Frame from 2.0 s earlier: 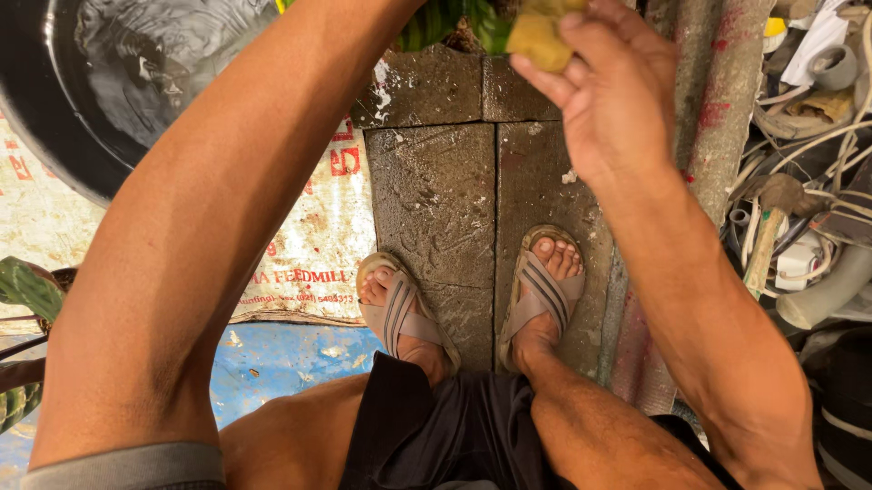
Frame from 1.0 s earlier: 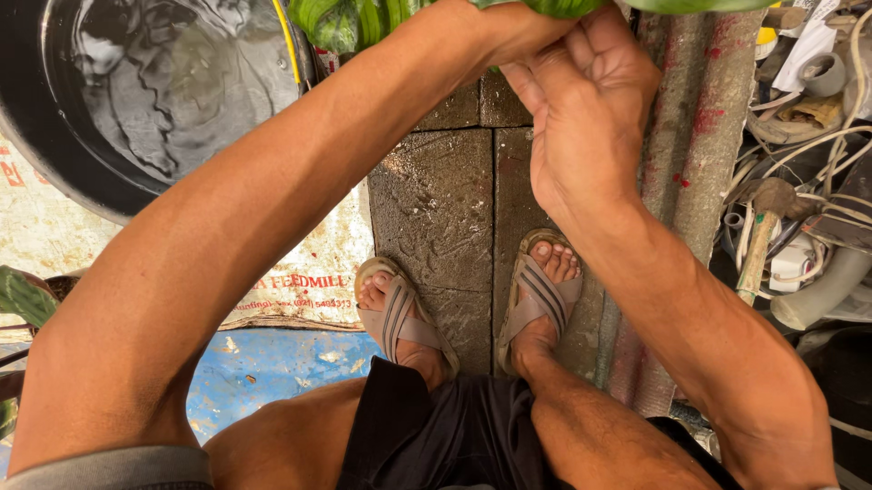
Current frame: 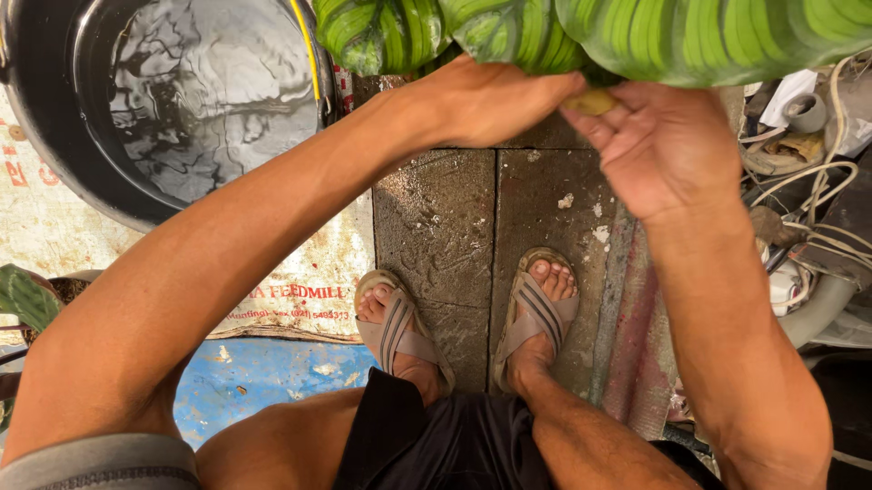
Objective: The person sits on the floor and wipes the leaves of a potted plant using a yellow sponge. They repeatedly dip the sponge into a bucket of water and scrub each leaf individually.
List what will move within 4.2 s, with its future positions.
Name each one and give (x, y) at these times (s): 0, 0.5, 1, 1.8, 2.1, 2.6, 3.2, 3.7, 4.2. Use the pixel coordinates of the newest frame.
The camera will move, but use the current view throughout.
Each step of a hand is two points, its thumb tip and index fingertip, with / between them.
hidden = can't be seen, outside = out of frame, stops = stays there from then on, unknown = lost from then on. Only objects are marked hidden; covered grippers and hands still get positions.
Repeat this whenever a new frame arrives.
yellow sponge: (591, 101) (605, 97) (561, 96) (621, 177) (619, 157) outside (519, 18) (493, 83) (541, 64)
left hand: (567, 92)/(564, 100) (514, 82)/(514, 78) (530, 84)/(530, 77) (503, 98)/(515, 66) (482, 41)/(542, 47) (549, 15)/outside (430, 35)/(516, 4) (438, 35)/(526, 10) (424, 25)/(516, 9)
right hand: (631, 64)/(621, 36) (648, 85)/(633, 44) (589, 77)/(588, 38) (644, 155)/(612, 134) (628, 131)/(587, 119) outside (602, 58)/(591, 46) (537, 72)/(515, 54) (556, 75)/(525, 59)

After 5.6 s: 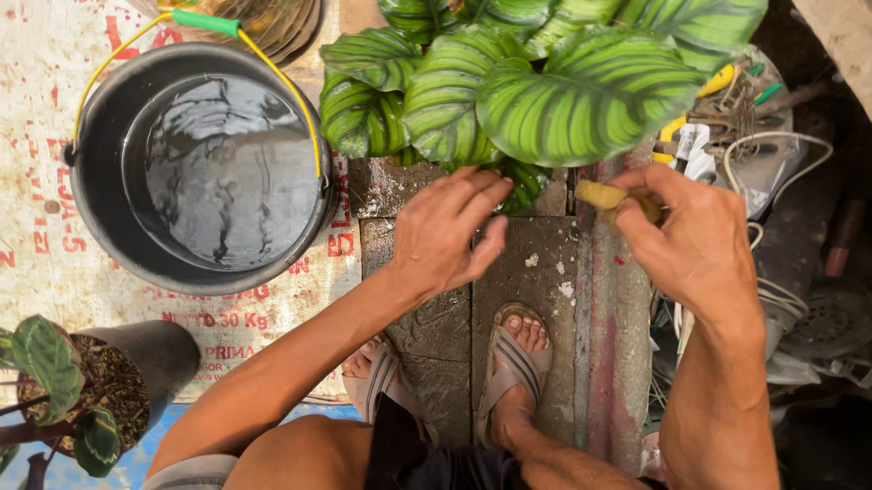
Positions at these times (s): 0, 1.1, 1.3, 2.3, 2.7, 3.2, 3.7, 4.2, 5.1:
yellow sponge: (613, 200) hidden hidden (519, 174) (531, 197) (600, 196) (519, 218) (539, 94) (445, 133)
left hand: (501, 220)/(501, 174) (498, 132)/(513, 126) (497, 129)/(516, 124) (500, 137)/(519, 148) (515, 152)/(533, 160) (515, 213)/(516, 156) (486, 193)/(486, 143) (452, 147)/(465, 112) (456, 129)/(463, 114)
right hand: (621, 204)/(618, 179) (544, 141)/(539, 130) (509, 167)/(507, 150) (531, 160)/(526, 144) (547, 195)/(542, 169) (625, 175)/(617, 173) (539, 208)/(532, 201) (593, 111)/(593, 101) (489, 144)/(470, 131)

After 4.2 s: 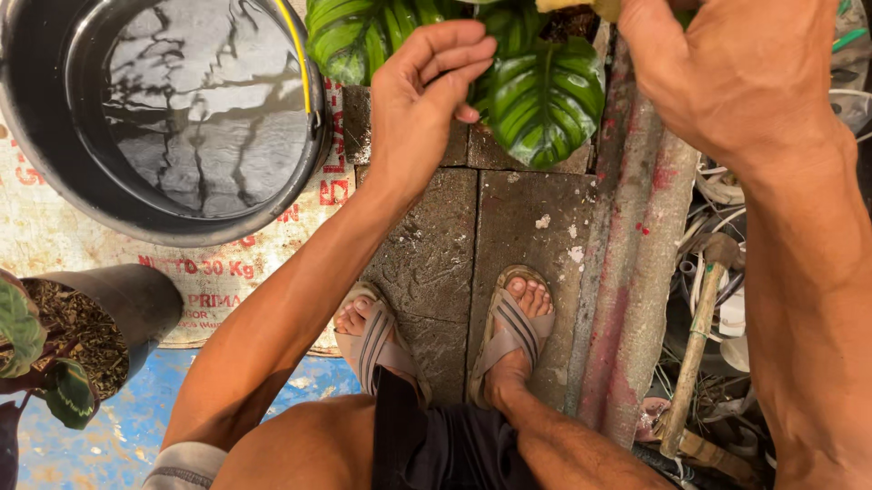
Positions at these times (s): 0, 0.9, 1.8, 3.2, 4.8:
yellow sponge: (575, 5) (455, 52) (456, 46) (520, 76) hidden
left hand: (459, 76)/(476, 30) (461, 55)/(471, 37) (423, 36)/(451, 29) (494, 16)/outside (597, 72)/(574, 53)
right hand: (644, 31)/(644, 16) (513, 70)/(490, 49) (491, 46)/(469, 36) (532, 41)/(517, 47) (634, 46)/(621, 35)

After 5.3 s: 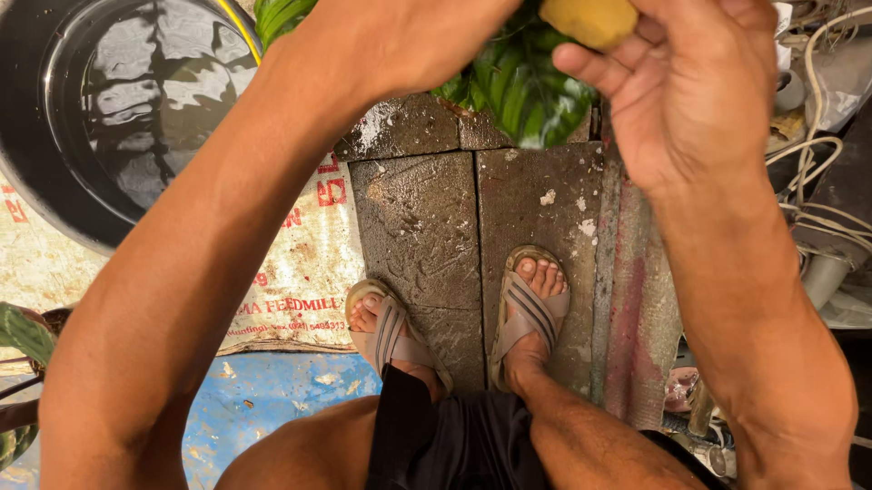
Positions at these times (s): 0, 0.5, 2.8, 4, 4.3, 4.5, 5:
yellow sponge: (589, 18) (517, 112) hidden hidden hidden (467, 24) (474, 64)
right hand: outside (558, 103)/(521, 94) (480, 10)/(477, 11) unknown

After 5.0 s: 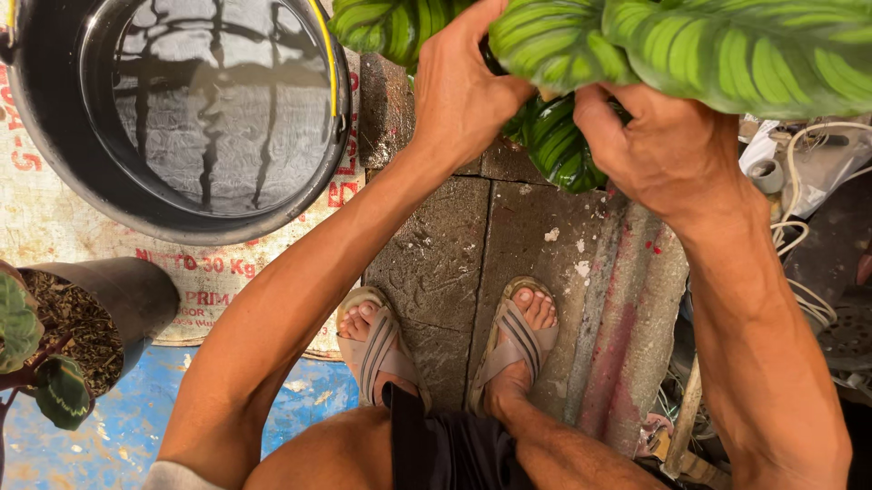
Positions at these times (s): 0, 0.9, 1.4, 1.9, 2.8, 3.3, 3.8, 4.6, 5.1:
yellow sponge: (549, 94) (766, 65) outside outside outside outside outside outside (645, 88)
left hand: (544, 69)/(532, 0) outside outside outside outside (517, 15)/outside (485, 23)/outside outside outside
right hand: (588, 89)/(586, 71) (867, 24)/(820, 11) outside (678, 11)/outside outside outside outside outside (684, 77)/(651, 59)

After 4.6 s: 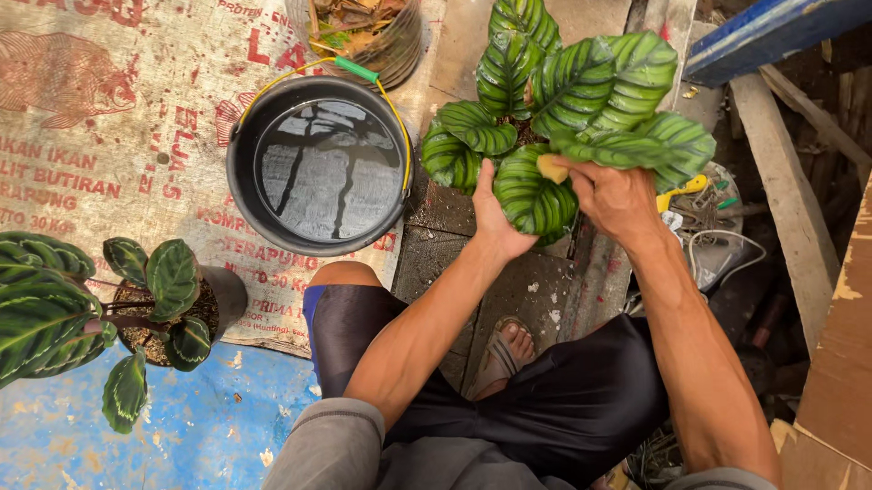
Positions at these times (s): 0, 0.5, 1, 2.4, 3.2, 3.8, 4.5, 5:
yellow sponge: (552, 167) (554, 205) (543, 186) (620, 260) (548, 196) (562, 178) (576, 147) (587, 272)
left hand: (487, 159)/(542, 157) (489, 152)/(540, 149) (486, 152)/(546, 145) (544, 235)/(556, 202) (565, 171)/(552, 175) (565, 156)/(552, 169) (591, 143)/(583, 146) (557, 233)/(575, 172)
right hand: (571, 175)/(558, 161) (566, 204)/(556, 197) (563, 198)/(554, 183) (627, 256)/(614, 246) (562, 181)/(556, 172) (580, 168)/(579, 159) (580, 166)/(572, 157) (597, 262)/(587, 255)

